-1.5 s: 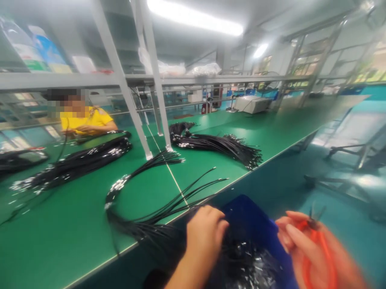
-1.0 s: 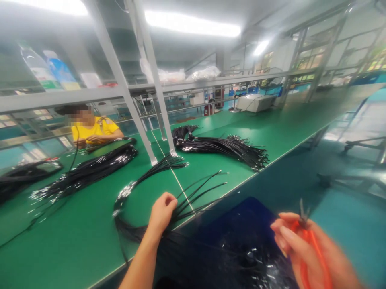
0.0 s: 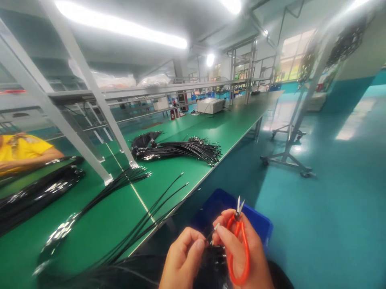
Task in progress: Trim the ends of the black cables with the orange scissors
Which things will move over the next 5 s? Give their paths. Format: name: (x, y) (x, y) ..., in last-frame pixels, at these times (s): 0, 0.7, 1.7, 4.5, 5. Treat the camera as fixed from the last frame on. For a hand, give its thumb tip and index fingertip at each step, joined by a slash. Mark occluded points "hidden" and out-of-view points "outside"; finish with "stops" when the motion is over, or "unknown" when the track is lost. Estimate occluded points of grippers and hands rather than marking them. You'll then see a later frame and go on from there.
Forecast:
orange-handled scissors: (237, 239) (222, 248) (212, 238) hidden hidden
black cable: (209, 236) (200, 241) (188, 233) (180, 234) (186, 235)
left hand: (204, 236)/(204, 250) (205, 238)/(203, 243) (181, 230)/(188, 221) (184, 231)/(185, 234) (186, 234)/(189, 237)
right hand: (218, 222)/(224, 217) (203, 236)/(209, 229) (198, 228)/(201, 221) unknown

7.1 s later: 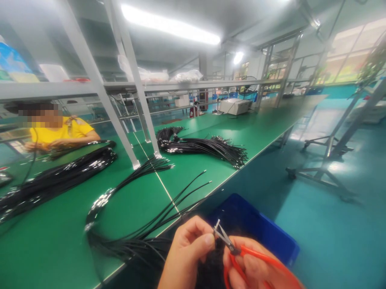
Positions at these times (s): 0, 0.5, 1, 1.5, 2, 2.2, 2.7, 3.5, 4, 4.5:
orange-handled scissors: (240, 255) (240, 267) (279, 249) (284, 227) (267, 234) (269, 239) (259, 249) (248, 248) (246, 248) (244, 245)
black cable: (214, 231) (214, 230) (230, 235) hidden hidden hidden hidden hidden hidden hidden
black cable: (177, 205) (177, 205) (177, 205) (176, 206) (214, 193) (233, 217) (233, 236) (219, 238) (221, 234) (219, 235)
left hand: (215, 234)/(211, 241) (215, 234)/(212, 238) (224, 236)/(235, 236) (179, 209)/(182, 211) (216, 198)/(217, 193) (237, 221)/(235, 226) (239, 241)/(228, 246) (219, 231)/(218, 242) (223, 229)/(220, 230) (223, 242)/(221, 247)
right hand: (240, 255)/(226, 258) (230, 276)/(234, 266) (282, 256)/(255, 242) (277, 222)/(270, 216) (248, 217)/(253, 213) (244, 220)/(254, 213) (235, 226)/(244, 220) (228, 234)/(230, 231) (229, 232)/(230, 232) (230, 226)/(231, 227)

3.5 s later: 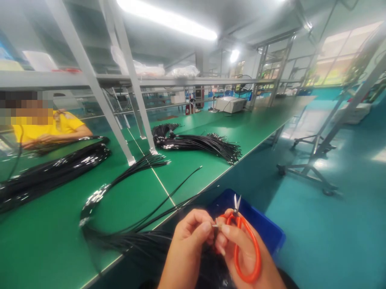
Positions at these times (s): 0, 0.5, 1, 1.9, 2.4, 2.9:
orange-handled scissors: (240, 235) (238, 235) (237, 232) (251, 235) (241, 233) (245, 235)
left hand: (214, 220)/(213, 231) (218, 219)/(215, 221) (217, 231)/(216, 236) (213, 228)/(212, 238) (218, 236)/(216, 242) (213, 233)/(211, 239)
right hand: (222, 223)/(224, 221) (223, 221)/(224, 222) (224, 216)/(225, 217) (230, 216)/(239, 212) (218, 224)/(228, 213) (223, 220)/(233, 213)

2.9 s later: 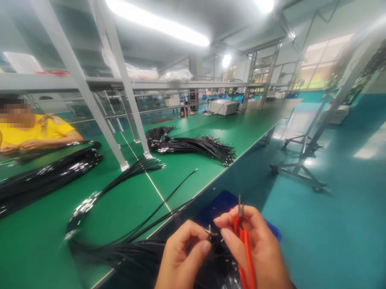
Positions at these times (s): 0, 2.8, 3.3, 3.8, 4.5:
orange-handled scissors: (242, 238) hidden hidden (248, 240) (232, 236)
black cable: (209, 235) (205, 227) (206, 226) (210, 224) (213, 228)
left hand: (210, 238)/(208, 244) (204, 227)/(209, 229) (205, 226)/(209, 227) (209, 223)/(212, 229) (217, 234)/(213, 240)

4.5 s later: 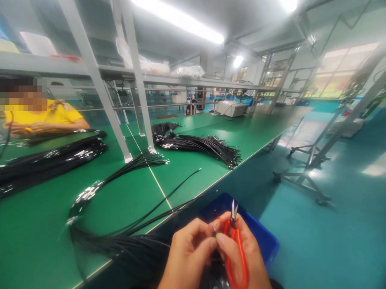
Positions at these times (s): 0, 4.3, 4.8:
left hand: (218, 238)/(213, 244) (213, 234)/(212, 243) (207, 228)/(209, 238)

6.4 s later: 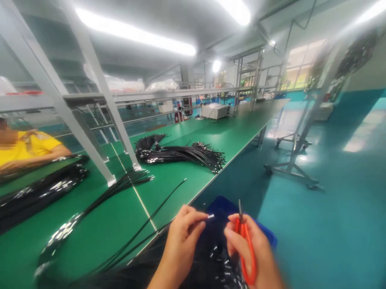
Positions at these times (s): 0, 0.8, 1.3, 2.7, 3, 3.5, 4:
orange-handled scissors: (244, 239) (223, 249) (211, 252) (211, 245) (208, 245) (212, 248) (213, 255)
black cable: (205, 219) (200, 251) (193, 247) (189, 240) stops
left hand: (203, 220)/(209, 219) (205, 257)/(197, 262) (194, 243)/(196, 252) (182, 235)/(187, 233) (177, 241)/(186, 238) (191, 246)/(190, 255) (189, 243)/(186, 253)
right hand: (225, 224)/(232, 218) (206, 237)/(209, 230) (193, 242)/(200, 236) (197, 235)/(200, 228) (193, 235)/(196, 233) (192, 235)/(201, 224) (199, 235)/(200, 226)

